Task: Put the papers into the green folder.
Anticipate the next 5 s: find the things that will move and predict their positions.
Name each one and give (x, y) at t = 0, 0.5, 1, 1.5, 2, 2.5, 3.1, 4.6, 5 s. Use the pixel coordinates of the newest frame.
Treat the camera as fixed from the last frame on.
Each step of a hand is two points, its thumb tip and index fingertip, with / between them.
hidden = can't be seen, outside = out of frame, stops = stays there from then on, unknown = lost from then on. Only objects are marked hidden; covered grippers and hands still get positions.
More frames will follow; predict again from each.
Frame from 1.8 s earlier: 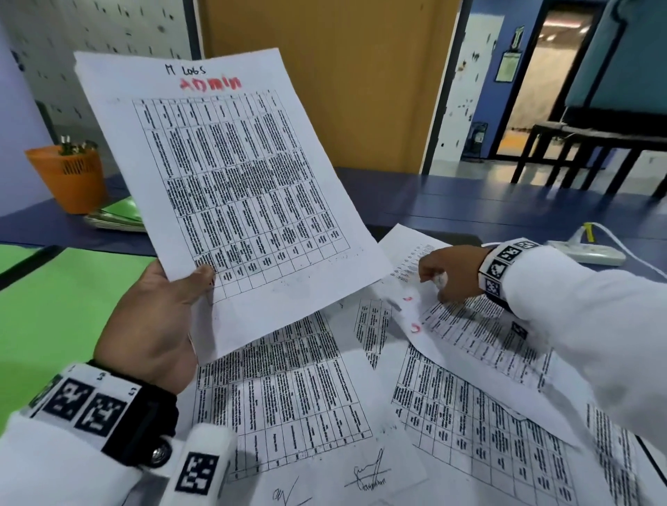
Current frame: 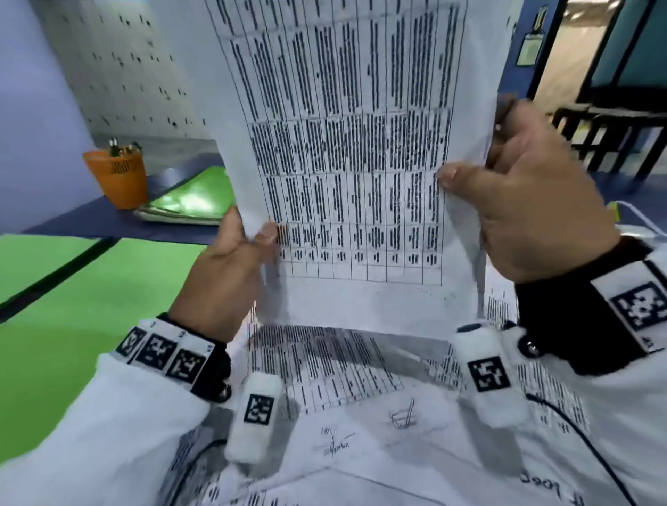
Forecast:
paper stack labeled ADMIN: (352, 141) (347, 192) (370, 142) (354, 195) (353, 204) (341, 197) (343, 175) (226, 127) (209, 137)
printed sheet with signatures: (328, 370) (328, 370) (328, 370) (328, 370) (328, 370) (328, 370) (328, 370) (328, 370) (289, 346)
left hand: (273, 225)/(278, 197) (280, 225)/(273, 202) (286, 148)/(274, 135) (280, 220)/(273, 198) (288, 241)/(286, 212) (280, 254)/(287, 230) (275, 242)/(279, 210) (224, 228)/(222, 203) (213, 231)/(210, 213)
right hand: (434, 169)/(447, 120) (412, 205)/(436, 181) (444, 173)/(460, 126) (420, 222)/(441, 164) (418, 227)/(425, 200) (414, 230)/(411, 213) (424, 224)/(420, 211) (431, 292)/(443, 307) (337, 338)/(359, 308)

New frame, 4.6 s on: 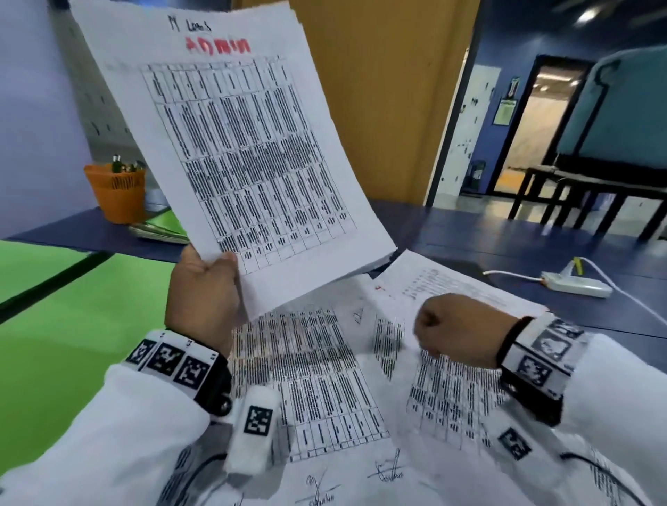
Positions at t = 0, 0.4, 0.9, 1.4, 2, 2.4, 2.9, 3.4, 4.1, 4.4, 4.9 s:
paper stack labeled ADMIN: (248, 165) (231, 172) (238, 168) (258, 181) (264, 184) (270, 186) (282, 193) (313, 200) (365, 208) (353, 206) (361, 214)
printed sheet with signatures: (307, 376) (290, 375) (363, 357) (467, 406) (471, 395) (466, 387) (469, 381) (485, 303) hidden hidden hidden
left hand: (233, 255)/(235, 232) (221, 258)/(222, 241) (225, 256)/(227, 239) (240, 262)/(239, 245) (247, 267)/(248, 245) (251, 267)/(251, 247) (259, 274)/(264, 256) (276, 279)/(283, 260) (291, 284)/(304, 271) (299, 272)/(287, 242) (279, 251)/(271, 222)
right hand: (422, 330)/(432, 345) (331, 369)/(353, 341) (449, 347)/(451, 348) (508, 394)/(535, 398) (526, 380)/(509, 357) (501, 373)/(521, 373) (510, 368)/(500, 355) (523, 258)/(534, 256) (433, 218)/(460, 166) (432, 220)/(446, 162) (423, 219)/(442, 177)

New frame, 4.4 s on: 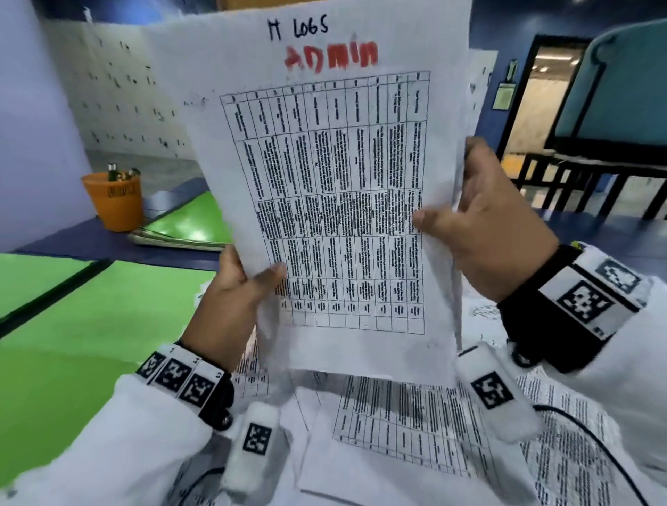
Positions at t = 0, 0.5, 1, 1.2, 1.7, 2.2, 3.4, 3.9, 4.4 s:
paper stack labeled ADMIN: (336, 203) (343, 211) (348, 232) (348, 242) (341, 226) (351, 248) (350, 249) (339, 273) (343, 268)
left hand: (287, 271)/(275, 242) (267, 251)/(256, 224) (273, 237)/(274, 209) (277, 252)/(276, 223) (279, 259)/(278, 234) (287, 289)/(289, 259) (283, 285)/(294, 271) (287, 287)/(293, 287) (296, 313)/(312, 306)
right hand: (412, 214)/(421, 156) (403, 214)/(420, 171) (416, 209)/(429, 178) (415, 245)/(428, 215) (408, 264)/(407, 245) (430, 128)/(425, 28) (403, 280)/(413, 252) (383, 296)/(387, 278) (397, 291)/(395, 259)

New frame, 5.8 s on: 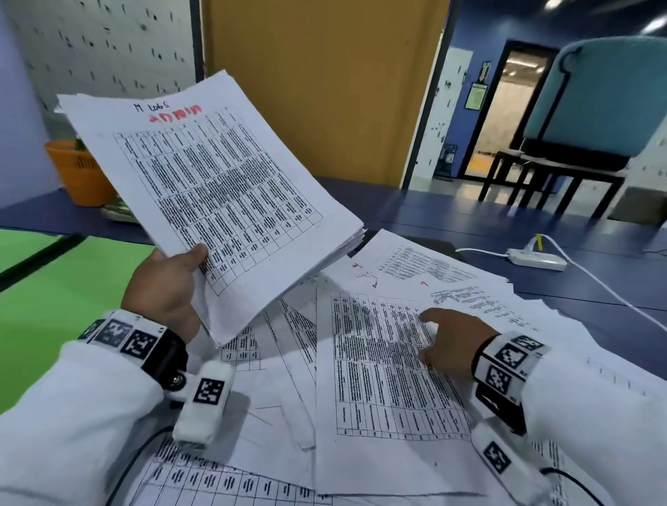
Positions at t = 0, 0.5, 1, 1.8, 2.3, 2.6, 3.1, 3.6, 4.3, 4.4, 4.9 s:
paper stack labeled ADMIN: (217, 198) (228, 203) (239, 207) (254, 211) (257, 210) (262, 211) (255, 213) (236, 203) (255, 205) (268, 198) (355, 182)
printed table sheet: (391, 365) (399, 348) (494, 381) (490, 369) (493, 383) (462, 355) (458, 310) hidden hidden hidden hidden
printed table sheet: hidden hidden hidden hidden hidden hidden (372, 377) (409, 381) (409, 345) (417, 302) (490, 194)
right hand: (420, 351)/(420, 319) (447, 330)/(481, 283) (530, 357)/(535, 356) (538, 337)/(570, 330) (539, 377)/(551, 351) (495, 319)/(503, 315) (492, 277)/(497, 272) (424, 347)/(439, 336) (428, 303)/(443, 306) (438, 266)/(440, 264) (487, 179)/(474, 174)

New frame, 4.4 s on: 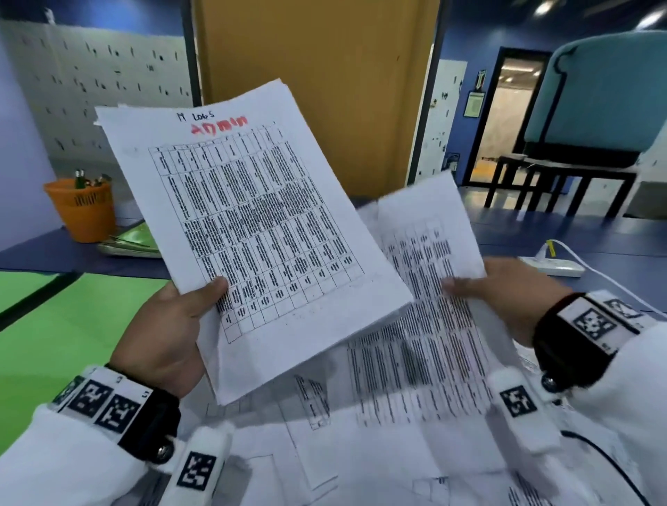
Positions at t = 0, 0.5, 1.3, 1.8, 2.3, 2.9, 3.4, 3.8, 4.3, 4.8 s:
paper stack labeled ADMIN: (253, 227) (338, 206) (358, 220) (347, 249) (347, 251) (349, 253) (355, 247) (345, 244) (292, 202) (249, 198)
printed table sheet: (417, 329) (483, 210) hidden hidden hidden hidden hidden hidden hidden hidden
printed sheet with red mark: hidden hidden hidden hidden hidden hidden hidden hidden (411, 397) (392, 361)
left hand: (222, 284)/(229, 259) (293, 257)/(293, 245) (304, 273)/(288, 243) (276, 277)/(275, 246) (279, 262)/(271, 229) (279, 303)/(291, 275) (288, 312)/(298, 292) (284, 316)/(293, 294) (236, 274)/(238, 253) (212, 284)/(215, 260)
right hand: (438, 286)/(441, 284) (480, 192)/(466, 189) (418, 247)/(431, 203) (409, 267)/(427, 235) (404, 267)/(424, 220) (406, 296)/(407, 269) (416, 303)/(415, 274) (403, 303)/(404, 281) (413, 273)/(421, 269) (405, 339)/(430, 339)

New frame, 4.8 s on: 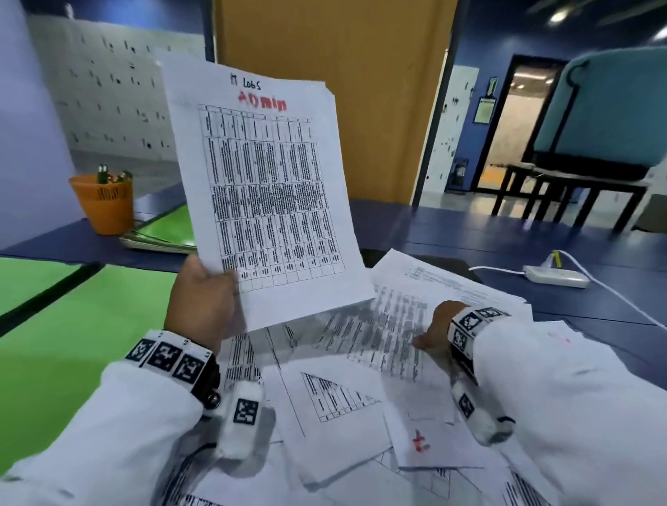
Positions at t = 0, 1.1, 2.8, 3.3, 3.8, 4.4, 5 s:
paper stack labeled ADMIN: (271, 198) (279, 201) (383, 243) (363, 237) (365, 254) (377, 234) (553, 258)
printed sheet with red mark: (401, 360) (437, 358) hidden hidden hidden hidden hidden
left hand: (233, 279)/(237, 256) (240, 278)/(241, 253) (326, 269)/(326, 239) (291, 224)/(280, 197) (290, 268)/(296, 241) (296, 274)/(302, 245) (335, 313)/(315, 312)
right hand: (413, 339)/(437, 340) (473, 342)/(490, 340) (438, 265)/(430, 265) (414, 244)/(433, 236) (414, 273)/(418, 264) (437, 269)/(441, 259) (599, 289)/(602, 280)

